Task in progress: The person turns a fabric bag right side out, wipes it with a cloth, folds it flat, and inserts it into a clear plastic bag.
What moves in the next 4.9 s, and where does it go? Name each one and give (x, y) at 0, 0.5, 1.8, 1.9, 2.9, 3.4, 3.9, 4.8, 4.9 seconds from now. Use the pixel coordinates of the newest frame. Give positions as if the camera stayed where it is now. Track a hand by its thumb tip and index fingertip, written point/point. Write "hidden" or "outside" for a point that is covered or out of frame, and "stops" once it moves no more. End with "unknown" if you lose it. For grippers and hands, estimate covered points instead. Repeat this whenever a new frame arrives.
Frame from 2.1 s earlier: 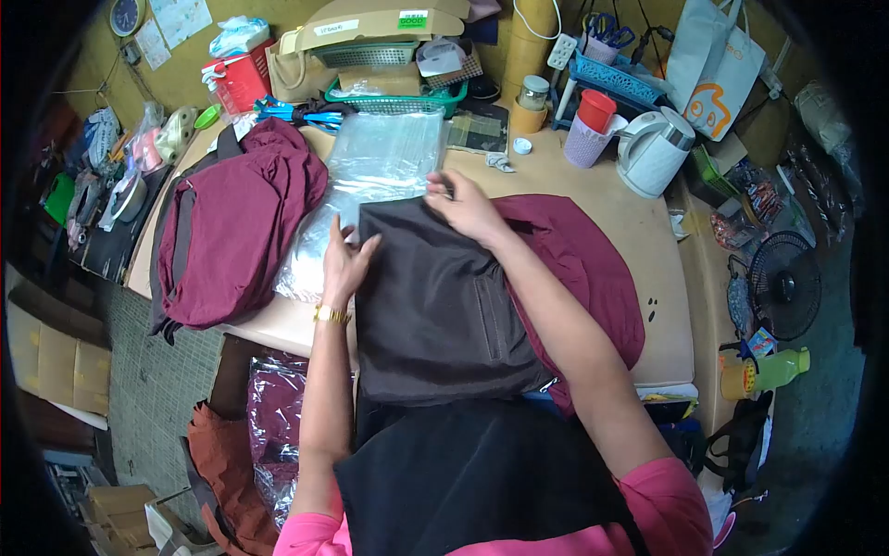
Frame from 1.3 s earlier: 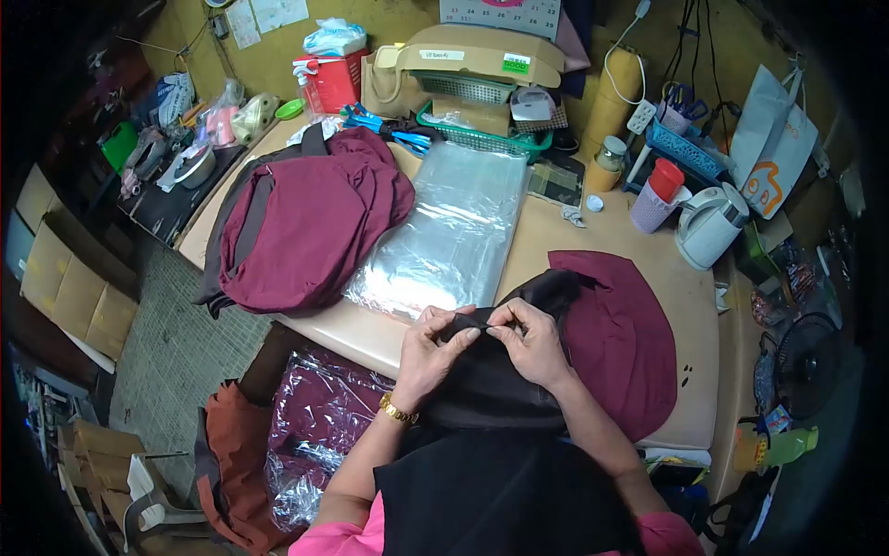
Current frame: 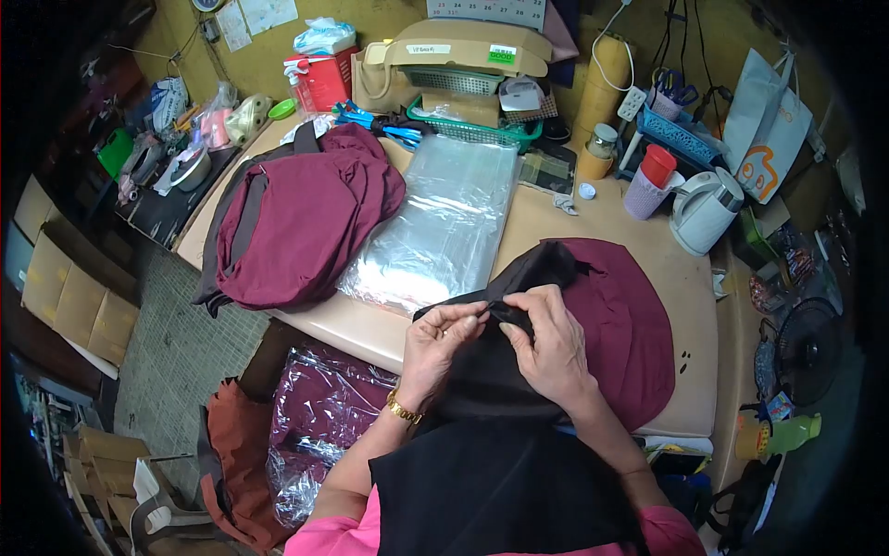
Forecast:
maroon fabric bag with dark lining: (576, 328) (577, 325) (555, 326) (550, 297) (561, 275) (558, 277) (548, 280) (556, 279) (555, 282)
black thread snips: (501, 321) (489, 320) (592, 213) (582, 228) (485, 357) (493, 357) (450, 349) (450, 358) (464, 349)
left hand: (468, 312)/(471, 311) (465, 305)/(471, 316) (468, 323)/(454, 319) (463, 322)/(451, 332) (470, 387)/(469, 397) (418, 334)/(431, 339) (413, 346)/(418, 357) (437, 349)/(438, 358) (431, 348)/(432, 357)
right hand: (507, 322)/(513, 296) (496, 327)/(503, 321) (574, 200)/(567, 203) (593, 156)/(593, 139) (484, 362)/(486, 351) (481, 359)/(489, 348) (455, 357)/(457, 338) (465, 357)/(469, 355) (472, 350)/(479, 339)

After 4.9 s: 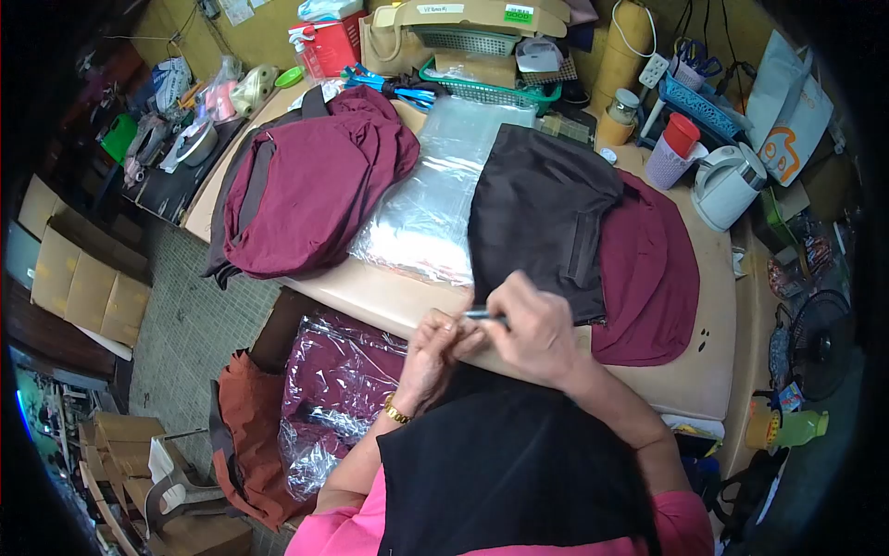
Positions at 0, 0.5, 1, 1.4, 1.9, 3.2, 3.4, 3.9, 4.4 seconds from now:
maroon fabric bag with dark lining: (576, 243) (576, 243) (591, 260) (586, 257) (555, 284) (541, 304) (548, 301) (570, 305) (533, 287)
black thread snips: (483, 316) (630, 290) (607, 308) (621, 288) (623, 292) (531, 227) (541, 233) (646, 197) hidden
left hand: (447, 314)/(448, 324) (421, 305)/(422, 294) (543, 339)/(540, 338) (357, 365)/(342, 373) (393, 287)/(390, 292) (356, 291)/(359, 302) (333, 269)/(341, 284) (389, 298)/(396, 315) (428, 347)/(401, 316)
right hand: (491, 317)/(500, 305) (619, 277)/(613, 286) (595, 308)/(602, 305) (608, 285)/(611, 294) (611, 283)/(611, 297) (518, 225)/(527, 220) (526, 229)/(535, 230) (630, 188)/(631, 189) (462, 295)/(455, 271)

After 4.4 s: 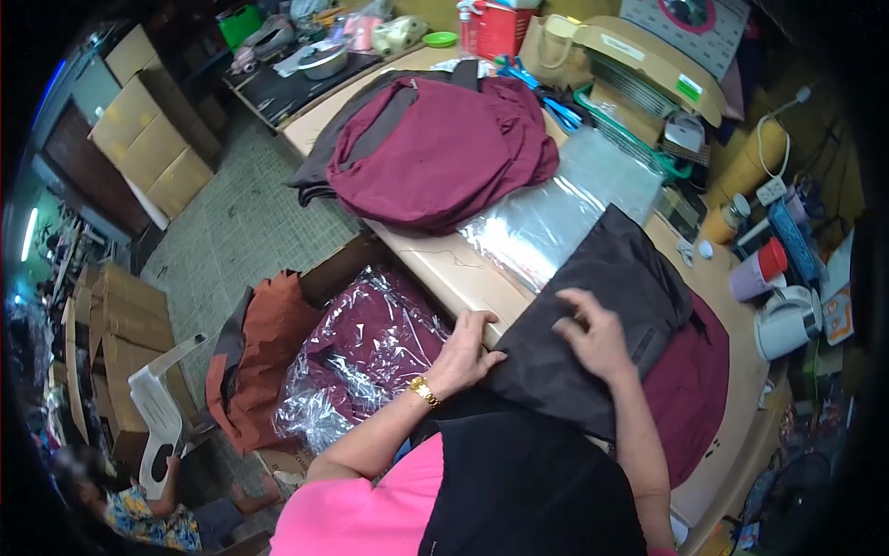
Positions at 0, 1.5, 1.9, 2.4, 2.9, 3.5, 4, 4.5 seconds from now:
maroon fabric bag with dark lining: (625, 341) (639, 343) (642, 348) (636, 346) (636, 346) (625, 348) (614, 344) (618, 314)
left hand: (501, 353)/(492, 313) (455, 306)/(449, 322) (486, 304)/(480, 281) (510, 333)/(499, 341) (399, 264)/(396, 263) (497, 307)/(484, 311) (490, 373)/(494, 354) (554, 333)/(582, 286)
right hand: (562, 320)/(565, 296) (599, 290)/(602, 299) (592, 291)/(597, 300) (574, 300)/(580, 308) (576, 298)/(583, 306) (564, 308)/(574, 315) (616, 266)/(628, 274) (633, 193)/(625, 192)

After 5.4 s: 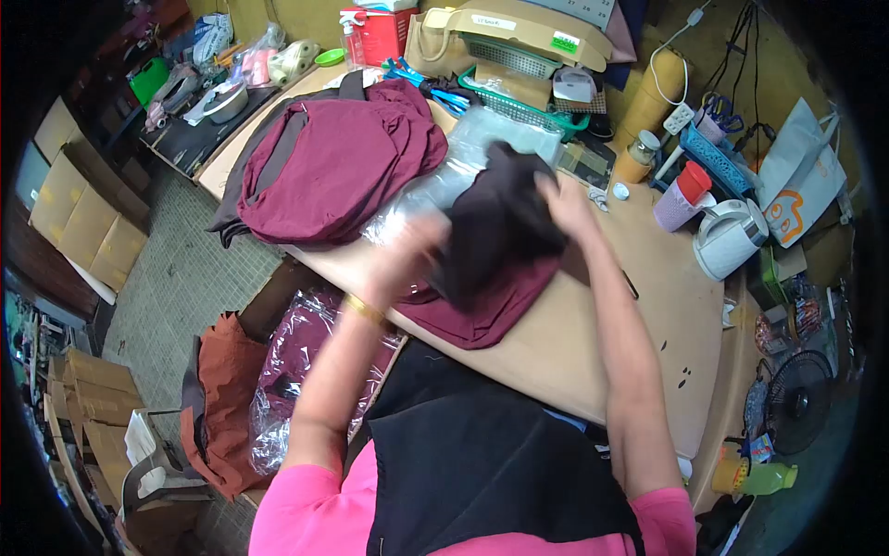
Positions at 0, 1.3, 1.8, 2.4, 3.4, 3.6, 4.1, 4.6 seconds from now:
maroon fabric bag with dark lining: (486, 250) (525, 269) (551, 257) (505, 260) (519, 283) (503, 252) (624, 261) (584, 370)
left hand: (436, 221)/(445, 230) (516, 314)/(519, 288) (524, 292)/(528, 262) (503, 261)/(513, 229) (488, 197)/(503, 189) (585, 321)/(597, 300) (578, 392)/(592, 378) (518, 270)/(526, 264)
right hand: (536, 176)/(540, 172) (600, 347)/(587, 340) (557, 279)/(545, 256) (498, 305)/(516, 246) (529, 309)/(522, 296) (497, 294)/(485, 277) (608, 370)/(621, 342) (602, 384)/(614, 357)

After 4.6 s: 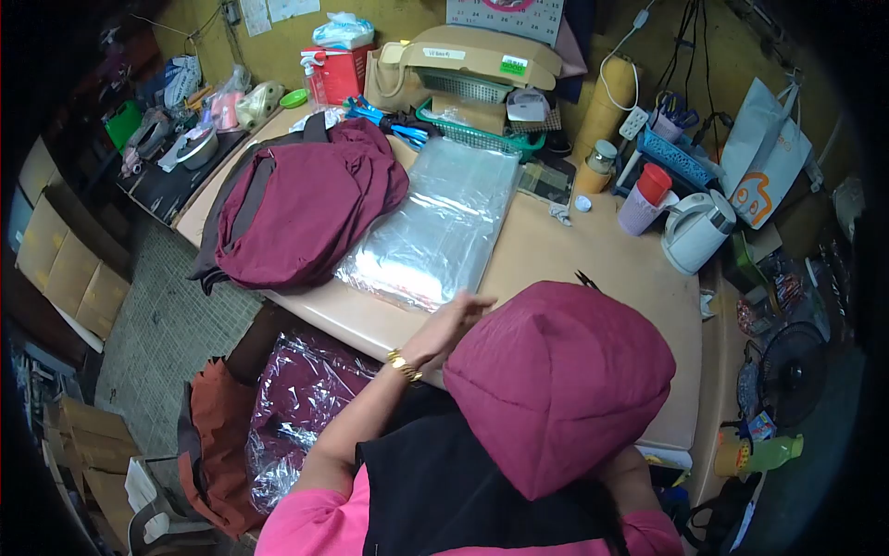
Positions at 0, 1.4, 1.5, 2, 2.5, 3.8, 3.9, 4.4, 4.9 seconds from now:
maroon fabric bag with dark lining: (558, 382) (613, 315) (586, 356) (510, 394) (515, 382) (509, 260) (494, 254) (495, 294) (478, 247)
left hand: (480, 296)/(490, 288) (535, 223)/(519, 203) (516, 259)/(508, 244) (499, 277)/(519, 290) (492, 295)/(507, 291) (568, 422)/(588, 397) (557, 393)/(591, 350) (421, 313)/(432, 295) (463, 320)/(436, 312)
right hand: (580, 392)/(590, 366) (619, 351)/(633, 322) (596, 375)/(606, 345) (569, 405)/(577, 377) (563, 405)/(572, 377) (551, 310)/(559, 276) (543, 298)/(550, 264) (507, 327)/(501, 311) (519, 314)/(528, 302)

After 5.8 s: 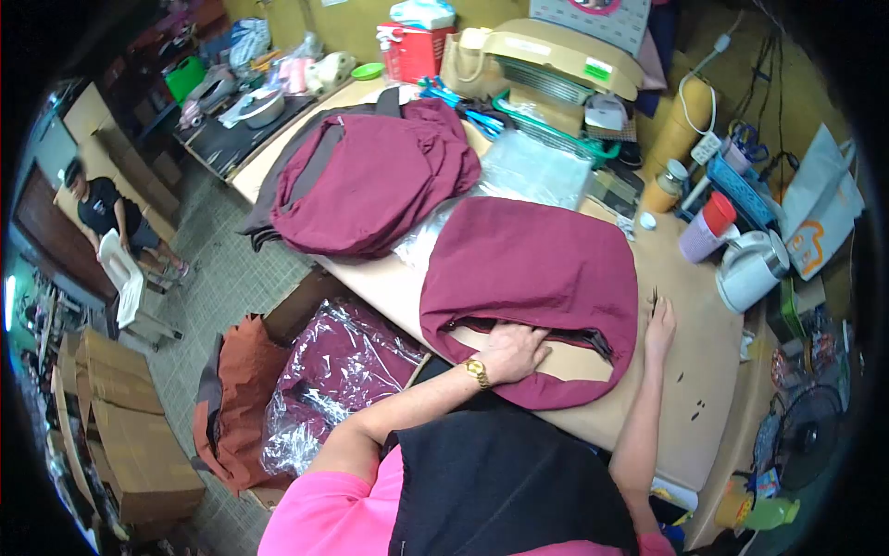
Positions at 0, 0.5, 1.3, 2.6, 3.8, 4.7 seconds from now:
maroon fabric bag with dark lining: (531, 285) (524, 289) (527, 289) (555, 293) stops
black thread snips: (653, 302) (609, 344) (579, 338) (562, 355) stops
left hand: (545, 347)/(542, 328) (581, 345)/(581, 336) (572, 330)/(578, 320) (553, 335)/(564, 319) (551, 335)/(562, 321) unknown
right hand: (647, 299)/(650, 298) (603, 339)/(615, 344) (586, 340)/(585, 323) (570, 357)/(566, 337) stops

